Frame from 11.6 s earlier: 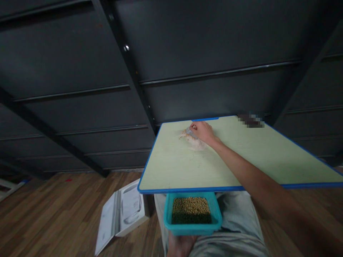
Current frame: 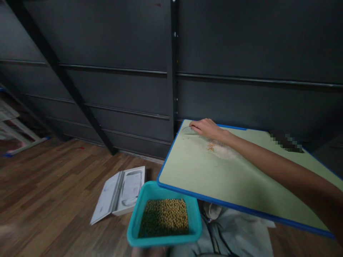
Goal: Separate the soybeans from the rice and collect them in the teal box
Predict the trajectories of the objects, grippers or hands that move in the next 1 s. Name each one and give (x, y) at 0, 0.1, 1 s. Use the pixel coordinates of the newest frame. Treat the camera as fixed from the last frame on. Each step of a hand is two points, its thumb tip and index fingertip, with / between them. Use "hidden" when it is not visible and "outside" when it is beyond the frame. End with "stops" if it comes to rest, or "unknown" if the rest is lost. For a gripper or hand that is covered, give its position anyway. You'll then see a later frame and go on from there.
clear plastic protractor: (190, 131) (190, 130) (184, 143)
right hand: (192, 127)/(191, 128) (193, 126)/(192, 127) (189, 139)/(186, 140)

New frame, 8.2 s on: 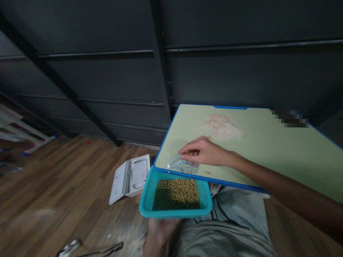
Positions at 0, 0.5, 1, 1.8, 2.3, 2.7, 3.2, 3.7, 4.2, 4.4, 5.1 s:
clear plastic protractor: (183, 165) (193, 155) (206, 159) (209, 131) (207, 133) (204, 136) (203, 140) (203, 140) (203, 143) (202, 144) (201, 149)
teal plastic box of beans: (176, 194) (184, 196) (197, 199) (193, 199) stops
small bunch of soybeans: hidden hidden (208, 139) (208, 139) (207, 141) (208, 144) (208, 149) (209, 149) (208, 150) (208, 152) (209, 156)
left hand: (162, 192)/(171, 180) (171, 194)/(176, 184) (184, 193)/(190, 186) (176, 195)/(181, 183) unknown
right hand: (182, 158)/(178, 159) (193, 149)/(188, 150) (209, 153)/(202, 152) (211, 125)/(206, 126) (209, 127)/(204, 127) (207, 130)/(201, 130) (204, 134)/(198, 134) (205, 133)/(199, 133) (204, 136)/(197, 136) (203, 137)/(197, 137) (202, 141)/(196, 142)

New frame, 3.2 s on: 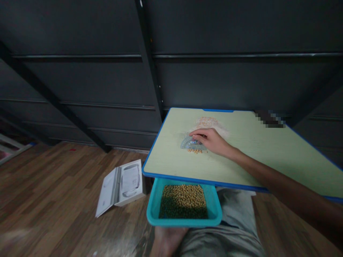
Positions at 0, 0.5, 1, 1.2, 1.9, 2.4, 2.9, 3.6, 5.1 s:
clear plastic protractor: (192, 143) (192, 143) (192, 146) (191, 147) (191, 152) (190, 148) (190, 151) (188, 167) (193, 162)
small bunch of soybeans: (196, 151) (197, 152) (196, 153) (196, 155) (197, 159) (196, 160) (196, 161) (194, 175) (194, 175)
right hand: (193, 137)/(187, 137) (193, 136)/(188, 136) (193, 139)/(187, 139) (192, 140)/(186, 140) (191, 144)/(185, 145) (192, 142)/(186, 142) (190, 144)/(185, 145) (187, 160)/(183, 159) (194, 156)/(188, 155)

